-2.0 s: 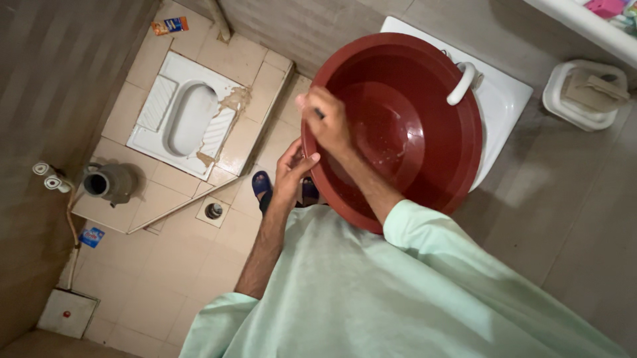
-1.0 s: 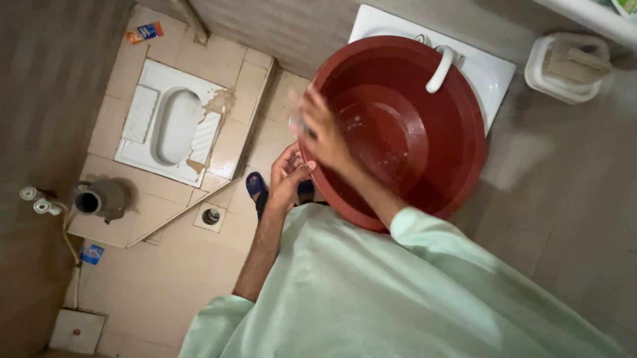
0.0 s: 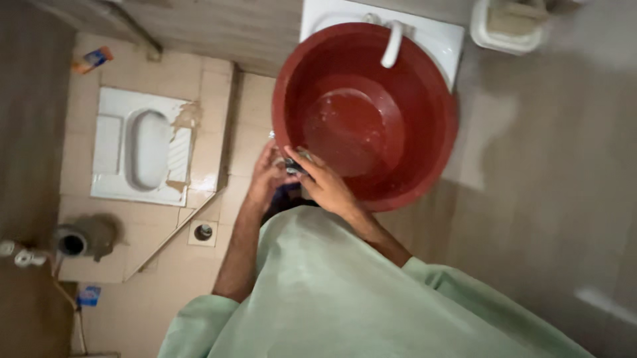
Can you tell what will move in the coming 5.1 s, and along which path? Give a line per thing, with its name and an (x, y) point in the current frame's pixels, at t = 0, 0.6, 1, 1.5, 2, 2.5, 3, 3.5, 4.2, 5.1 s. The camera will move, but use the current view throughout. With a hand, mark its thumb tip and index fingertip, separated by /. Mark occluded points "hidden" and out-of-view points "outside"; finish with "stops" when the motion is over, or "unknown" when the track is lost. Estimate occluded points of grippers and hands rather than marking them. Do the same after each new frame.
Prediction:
red plastic basin: (364, 117) (344, 152) (329, 163) (325, 161) (333, 155) (336, 150) (334, 139) (330, 131) (339, 133) (342, 131)
small dark scrubber: (296, 162) (313, 199) (315, 130) (296, 190) (271, 161) (255, 142) (242, 129) (243, 159) (255, 132) (264, 96)
left hand: (284, 168)/(279, 137) (271, 170)/(262, 151) (253, 180)/(246, 171) (244, 173)/(241, 166) (229, 171)/(245, 160) (235, 173)/(250, 162) (235, 173)/(248, 158) (235, 171)/(248, 160) (247, 173)/(263, 178) (252, 173)/(268, 173)
right hand: (300, 176)/(289, 148) (308, 202)/(299, 199) (308, 144)/(311, 123) (294, 198)/(292, 191) (267, 162)/(272, 146) (244, 136)/(253, 137) (232, 142)/(225, 118) (245, 174)/(232, 155) (242, 122)/(250, 131) (253, 107)/(255, 83)

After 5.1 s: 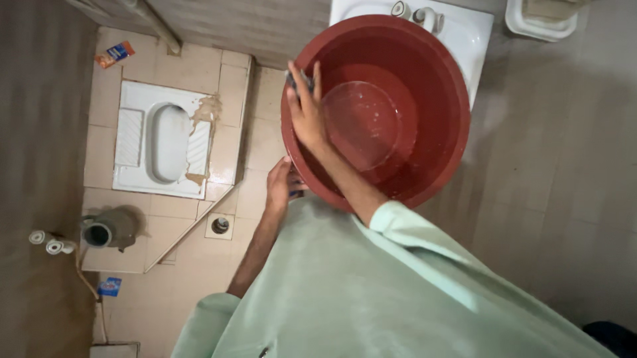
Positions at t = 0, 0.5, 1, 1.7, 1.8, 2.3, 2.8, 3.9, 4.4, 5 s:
red plastic basin: (375, 114) (377, 117) (375, 117) (367, 119) (362, 114) (350, 112) (352, 116) (359, 109) (366, 110) (369, 107)
small dark scrubber: (301, 80) (305, 73) (290, 127) (381, 121) (438, 98) outside outside (468, 75) (325, 74) (300, 89)
left hand: (286, 158)/(300, 159) (285, 154)/(300, 158) (285, 157)/(297, 160) (296, 140)/(284, 140) (289, 123)/(277, 127) (281, 103)/(271, 101) (284, 112)/(272, 107) (287, 121)/(273, 108) (288, 122)/(278, 112) (288, 124)/(277, 114)
right hand: (290, 90)/(292, 66) (293, 77)/(294, 51) (284, 142)/(274, 124) (369, 123)/(372, 106) (423, 101)/(432, 84) outside outside (492, 48)/(476, 39) (312, 73)/(314, 61) (290, 87)/(286, 79)

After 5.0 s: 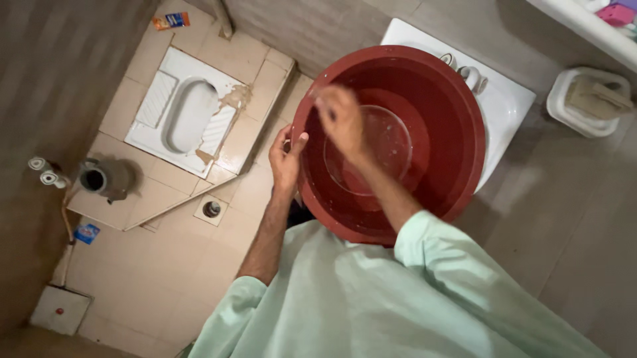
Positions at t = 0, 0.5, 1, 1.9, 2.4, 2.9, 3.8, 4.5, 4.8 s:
small dark scrubber: (326, 106) (321, 122) (316, 132) (345, 83) (356, 77) (355, 80) hidden hidden hidden
left hand: (305, 135)/(297, 123) (304, 134)/(298, 122) (286, 129)/(296, 125) (294, 117)/(301, 116) (292, 116)/(299, 122) (295, 121)/(301, 126) (293, 123)/(301, 128) (295, 128)/(302, 134) (296, 128)/(302, 134)
right hand: (318, 101)/(316, 93) (308, 120)/(305, 111) (304, 122)/(300, 109) (341, 72)/(344, 56) (352, 61)/(354, 46) (354, 62)/(355, 50) (303, 107)/(303, 90) (367, 36)/(365, 67) (354, 44)/(356, 61)

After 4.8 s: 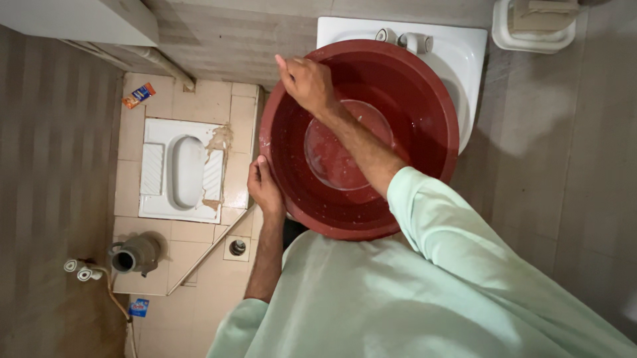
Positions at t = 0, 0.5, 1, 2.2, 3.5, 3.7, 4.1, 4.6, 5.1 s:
red plastic basin: (359, 139) (357, 140) (358, 141) (357, 141) (377, 143) stops
small dark scrubber: hidden (316, 63) (346, 51) (435, 89) (472, 127) (468, 127) (450, 95) (460, 106) (469, 172)
left hand: (260, 159)/(270, 162) (259, 156)/(270, 159) (259, 149)/(271, 150) (263, 143)/(271, 148) (313, 135)/(298, 99) (310, 137)/(298, 99) (306, 137)/(294, 99) stops
right hand: (280, 64)/(291, 77) (300, 69)/(315, 38) (334, 49)/(343, 34) (429, 94)/(444, 74) (464, 130)/(487, 114) (459, 133)/(484, 113) (444, 104)/(468, 80) (454, 111)/(476, 89) (463, 171)/(486, 160)

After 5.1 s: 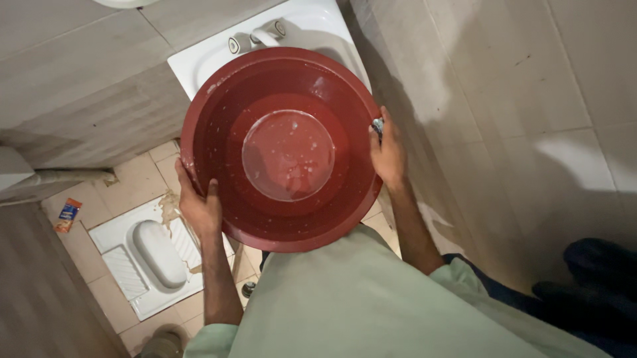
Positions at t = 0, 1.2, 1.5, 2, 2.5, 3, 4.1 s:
red plastic basin: (283, 149) (272, 143) (269, 147) (266, 143) (262, 154) stops
small dark scrubber: (378, 126) (362, 129) (362, 141) (308, 119) (304, 115) (296, 118) (272, 148)
left hand: (214, 181)/(175, 160) (312, 203)/(291, 182) (315, 235)/(319, 210) (313, 234)/(313, 215) (291, 237)/(283, 216) (278, 237)/(258, 228) (271, 238)/(232, 240)
right hand: (373, 128)/(385, 107) (360, 138)/(379, 110) (358, 141)/(359, 123) (293, 111)/(312, 127) (298, 101)/(297, 112) (298, 115)/(288, 108) (271, 154)/(264, 148)

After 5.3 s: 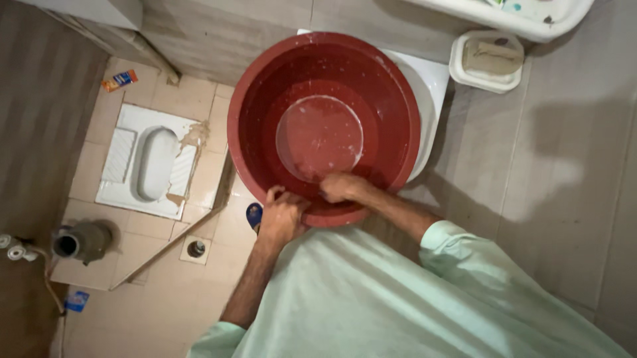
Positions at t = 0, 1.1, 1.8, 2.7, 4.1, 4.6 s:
right hand: (330, 193)/(334, 192) (337, 198)/(348, 201) (325, 193)/(338, 198) (332, 199)/(328, 197) (343, 193)/(318, 185) (342, 190)/(325, 189)

